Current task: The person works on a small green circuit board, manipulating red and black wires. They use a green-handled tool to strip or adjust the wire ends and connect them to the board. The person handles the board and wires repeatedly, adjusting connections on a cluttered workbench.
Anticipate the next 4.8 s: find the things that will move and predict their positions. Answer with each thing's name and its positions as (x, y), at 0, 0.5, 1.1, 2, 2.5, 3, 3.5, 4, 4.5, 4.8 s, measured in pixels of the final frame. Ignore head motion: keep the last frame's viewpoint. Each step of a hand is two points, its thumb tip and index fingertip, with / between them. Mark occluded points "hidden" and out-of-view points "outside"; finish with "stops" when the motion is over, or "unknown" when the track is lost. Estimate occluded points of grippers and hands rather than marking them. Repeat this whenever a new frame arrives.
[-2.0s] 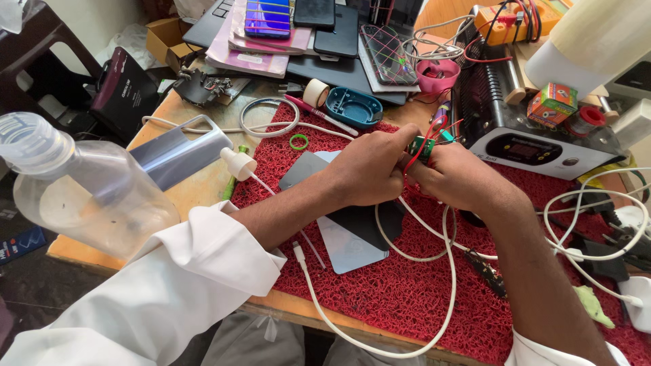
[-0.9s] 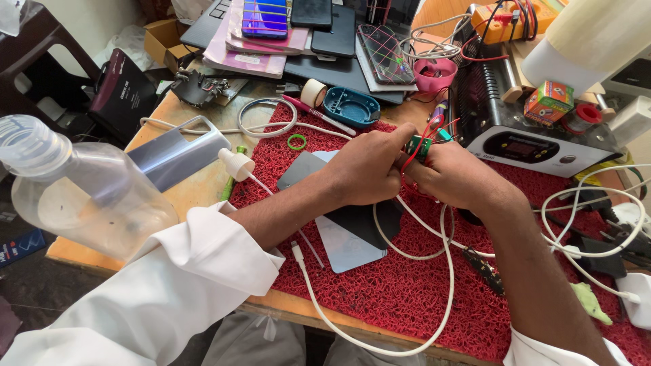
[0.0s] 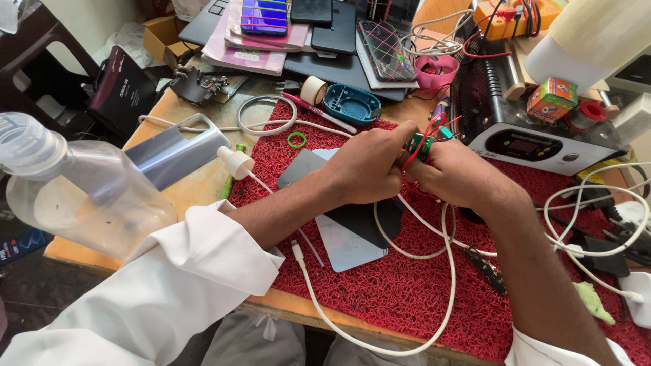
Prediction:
small green circuit board with red wires: (419, 145) (419, 146) (420, 146) (411, 96) (408, 100) (409, 99) (415, 101) (415, 111) (406, 114) (404, 117)
left hand: (391, 170)/(403, 144) (394, 170)/(405, 141) (393, 171)/(404, 143) (412, 120)/(406, 91) (408, 116)/(406, 98) (407, 114)/(407, 102) (409, 116)/(404, 92) (402, 101)/(402, 86) (401, 109)/(417, 100) (401, 110)/(417, 105)
right hand: (405, 163)/(412, 172) (404, 162)/(409, 169) (403, 162)/(411, 171) (416, 120)/(412, 116) (404, 128)/(420, 136) (408, 124)/(422, 128) (422, 117)/(426, 115) (431, 118)/(430, 88) (421, 114)/(431, 105) (424, 107)/(429, 104)

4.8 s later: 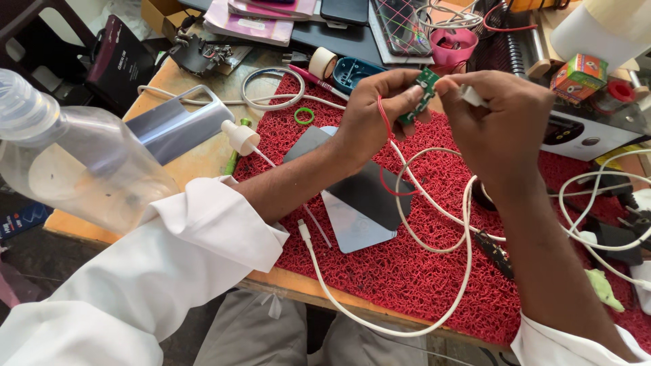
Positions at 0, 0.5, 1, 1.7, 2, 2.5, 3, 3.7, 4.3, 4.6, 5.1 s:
small green circuit board with red wires: (419, 95) (418, 88) (419, 90) (424, 86) (425, 85) (429, 129) (428, 143) (448, 86) (441, 81) (436, 80) (428, 88)
thin off-white USB charging cable: (437, 251) (432, 247) (428, 245) (427, 245) (428, 245) (435, 278) (438, 201) (445, 241) stops
left hand: (417, 87)/(433, 82) (411, 80)/(428, 76) (415, 80)/(433, 74) (417, 84)/(432, 67) (422, 86)/(436, 68) (426, 133)/(437, 117) (426, 149)/(439, 132) (447, 92)/(462, 70) (442, 85)/(452, 66) (440, 80)/(451, 66) (453, 103)/(447, 80)
right hand: (443, 83)/(449, 80) (454, 95)/(442, 78) (445, 99)/(438, 92) (460, 87)/(442, 85) (460, 88)/(442, 88) (456, 137)/(446, 128) (454, 151)/(440, 149) (470, 102)/(457, 95) (480, 86)/(472, 75) (471, 89)/(466, 77) (466, 91)/(460, 79)

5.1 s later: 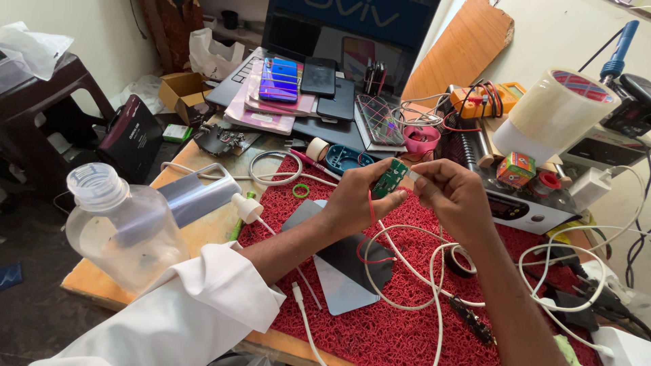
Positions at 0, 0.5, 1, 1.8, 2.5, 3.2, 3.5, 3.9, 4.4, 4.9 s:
left hand: (406, 194)/(402, 176) (402, 193)/(397, 169) (397, 186)/(392, 173) (399, 182)/(395, 167) (391, 176)/(394, 186) (381, 173)/(394, 186) stops
right hand: (419, 182)/(414, 172) (414, 186)/(411, 175) (406, 190)/(409, 172) (405, 186)/(409, 171) (403, 180)/(410, 167) (400, 184)/(403, 168) stops

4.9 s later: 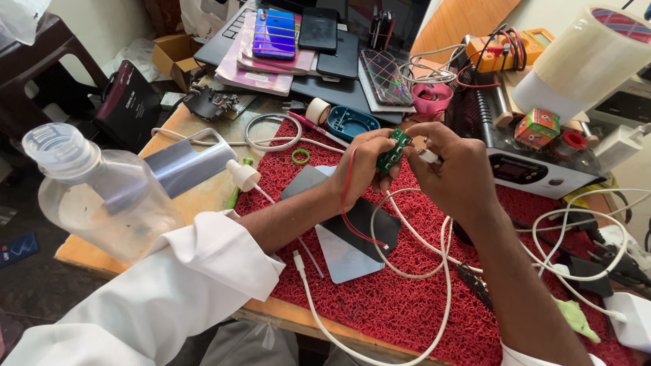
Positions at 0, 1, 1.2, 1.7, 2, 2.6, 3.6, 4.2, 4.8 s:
left hand: (389, 139)/(406, 149) (397, 141)/(408, 152) (399, 139)/(408, 153) (404, 139)/(410, 154) (405, 138)/(410, 154) (406, 139)/(410, 154) (405, 141)/(409, 155) (406, 147)/(408, 158) (407, 150)/(404, 151)
right hand: (406, 151)/(412, 130) (409, 152)/(412, 131) (409, 152)/(412, 132) (410, 151)/(413, 132) (411, 150)/(413, 132) (410, 151)/(412, 132) (408, 154)/(409, 131) (408, 159)/(407, 136) (405, 169)/(404, 135)

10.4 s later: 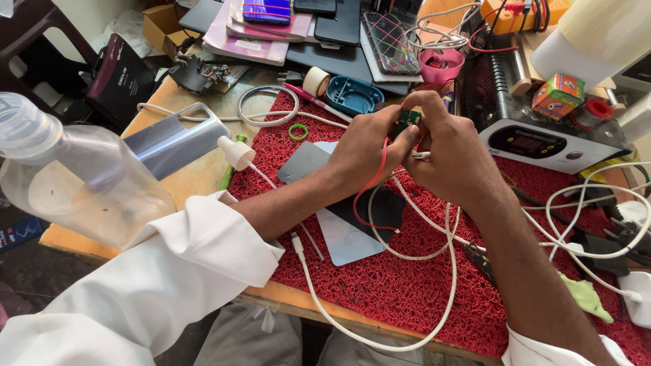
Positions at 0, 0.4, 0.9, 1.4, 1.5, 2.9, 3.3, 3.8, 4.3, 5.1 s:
left hand: (415, 130)/(411, 122) (414, 130)/(412, 118) (414, 131)/(413, 124) (411, 133)/(405, 136) (409, 131)/(404, 134) (410, 136)/(405, 138) stops
right hand: (408, 144)/(410, 104) (411, 138)/(410, 102) (409, 142)/(408, 103) (407, 154)/(401, 112) (409, 153)/(402, 109) (414, 161)/(404, 111) (417, 167)/(405, 116) (418, 164)/(406, 116) (412, 159)/(403, 112) (411, 162)/(405, 113)

